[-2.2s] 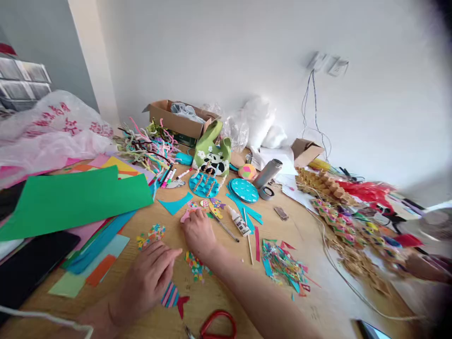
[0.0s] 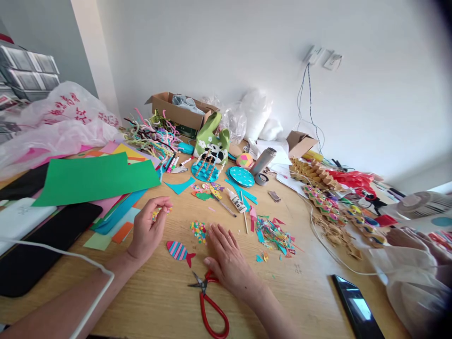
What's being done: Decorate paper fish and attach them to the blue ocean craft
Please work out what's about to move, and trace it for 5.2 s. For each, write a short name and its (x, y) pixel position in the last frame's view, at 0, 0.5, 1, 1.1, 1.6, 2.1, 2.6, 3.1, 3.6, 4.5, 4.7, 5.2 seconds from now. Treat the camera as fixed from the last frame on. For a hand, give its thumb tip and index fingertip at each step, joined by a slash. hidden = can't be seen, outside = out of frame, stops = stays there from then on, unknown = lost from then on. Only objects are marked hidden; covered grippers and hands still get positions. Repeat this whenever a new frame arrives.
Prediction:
left hand: (167, 208)/(169, 201) (169, 208)/(174, 204) (170, 210)/(175, 206) (171, 210)/(176, 206) (172, 210)/(177, 206) (174, 212)/(179, 208) (176, 214)/(180, 210) (178, 218)/(181, 212) (178, 217)/(181, 213) (168, 208)/(169, 200) (169, 208)/(170, 201) (166, 206)/(165, 196)
right hand: (206, 258)/(206, 231) (195, 244)/(194, 226) (195, 240)/(195, 228) (197, 237)/(196, 226) (193, 238)/(194, 223) (202, 233)/(204, 219) (223, 255)/(226, 237) (272, 248)/(266, 249) (219, 246)/(217, 228) (206, 259)/(208, 230) (205, 272)/(209, 240) (196, 272)/(201, 243)

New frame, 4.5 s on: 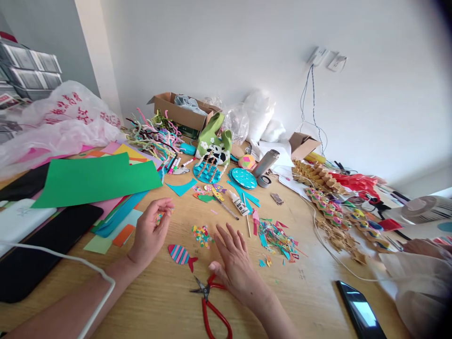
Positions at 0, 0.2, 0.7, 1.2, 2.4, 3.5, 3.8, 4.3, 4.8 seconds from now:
red-handled scissors: (209, 301) (209, 301) (209, 301) (211, 298) (236, 288) hidden hidden (240, 288) (240, 288)
triangular blue paper offcut: (181, 189) (181, 189) (181, 189) (181, 189) (181, 189) (173, 186) (170, 185) stops
left hand: (170, 211)/(171, 203) (171, 211)/(172, 203) (168, 209)/(167, 199) (168, 210)/(168, 198) (179, 221)/(185, 215) (182, 230)/(195, 225) (182, 231)/(194, 226) (172, 213)/(175, 206) (172, 211)/(172, 203)
right hand: (208, 264)/(210, 233) (207, 277)/(211, 244) (198, 277)/(203, 247) (218, 313)/(215, 304) (248, 291)/(242, 288) (175, 193)/(179, 191) (176, 192)/(175, 190) (184, 197)/(183, 192) (174, 261)/(182, 247)

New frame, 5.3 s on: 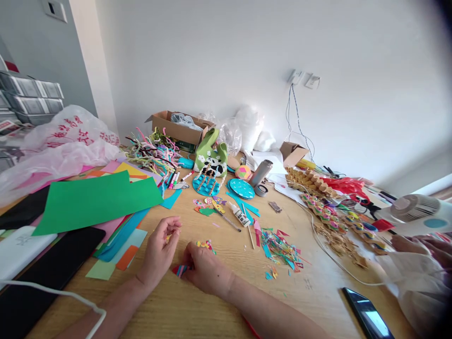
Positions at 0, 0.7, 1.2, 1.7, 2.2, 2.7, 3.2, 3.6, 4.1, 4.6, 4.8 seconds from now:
red and blue striped paper fish: (181, 270) (189, 233) (187, 231) (184, 216) (193, 215) stops
white glue bottle: (240, 216) (240, 216) (240, 216) (240, 216) (241, 216) (240, 210) (249, 212) (259, 239) (264, 259) stops
left hand: (179, 228)/(179, 222) (191, 229)/(189, 236) (191, 231)/(189, 238) (180, 220)/(180, 226) (188, 225)/(183, 226) (190, 228)/(184, 227) (193, 228)/(186, 227) (190, 231)/(185, 228) stops
right hand: (181, 275)/(186, 265) (186, 237)/(196, 234) (185, 233)/(194, 234) (187, 215)/(188, 217) (235, 210)/(238, 208) (236, 211)/(239, 211) (247, 218)/(247, 217) (261, 247)/(260, 248) (265, 267)/(262, 266) (263, 267)/(261, 267) (261, 265)/(259, 264)

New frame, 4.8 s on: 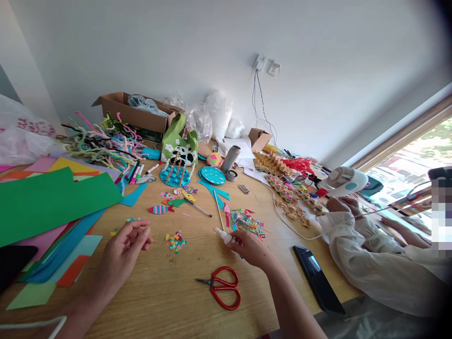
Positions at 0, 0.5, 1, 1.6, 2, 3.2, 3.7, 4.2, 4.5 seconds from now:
left hand: (152, 229)/(149, 225) (153, 229)/(149, 226) (153, 229)/(150, 226) (153, 234)/(152, 228) (155, 241)/(161, 234) (159, 237)/(163, 241) (163, 237)/(165, 243) (164, 238)/(167, 243) (162, 237)/(166, 239)
right hand: (229, 244)/(228, 243) (229, 246)/(228, 243) (227, 246)/(228, 240) (260, 253)/(261, 245) (267, 284)/(268, 268) unknown

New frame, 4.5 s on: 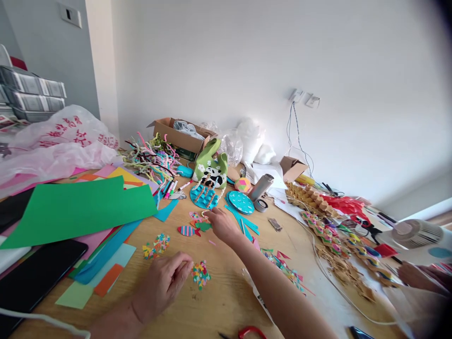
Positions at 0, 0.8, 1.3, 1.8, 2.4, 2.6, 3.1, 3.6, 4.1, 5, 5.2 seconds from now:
pink and green checkered paper fish: (205, 214) (193, 228) (184, 251) (188, 264) (192, 272) (193, 273) (195, 275) (195, 278) (195, 277) (180, 271) (180, 272)
left hand: (190, 265)/(193, 268) (176, 238)/(177, 240) (180, 246)/(177, 256) (187, 257)/(182, 267) (192, 267)/(183, 279) (192, 268)/(184, 281) (194, 272)/(187, 284) (192, 270)/(184, 283) (195, 271)/(185, 283) (165, 260)/(176, 253) (169, 271)/(175, 282)
right hand: (211, 219)/(202, 216) (191, 226)/(189, 227) (179, 254)/(184, 252) (187, 263)/(196, 268) (193, 275)/(196, 262) (196, 275)/(199, 261) (195, 278)/(199, 261) (198, 277)/(200, 262) (197, 277)/(201, 264) (204, 285)/(195, 270) (202, 296)/(186, 274)

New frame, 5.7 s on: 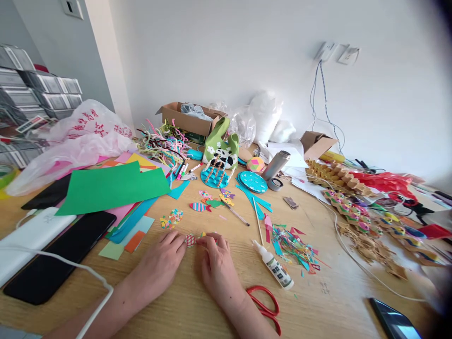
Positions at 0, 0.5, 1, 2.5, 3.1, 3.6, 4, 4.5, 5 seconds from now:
slim pen with black tip: (239, 217) (239, 217) (239, 217) (239, 217) (239, 217) (234, 212) (239, 201) hidden hidden
right hand: (211, 261)/(196, 244) (210, 260)/(193, 242) (208, 259)/(190, 242) (206, 264)/(190, 238) (210, 257)/(204, 247) (235, 213)/(237, 211) (246, 208)/(244, 208) (229, 204)/(225, 203) (226, 215)/(225, 217)

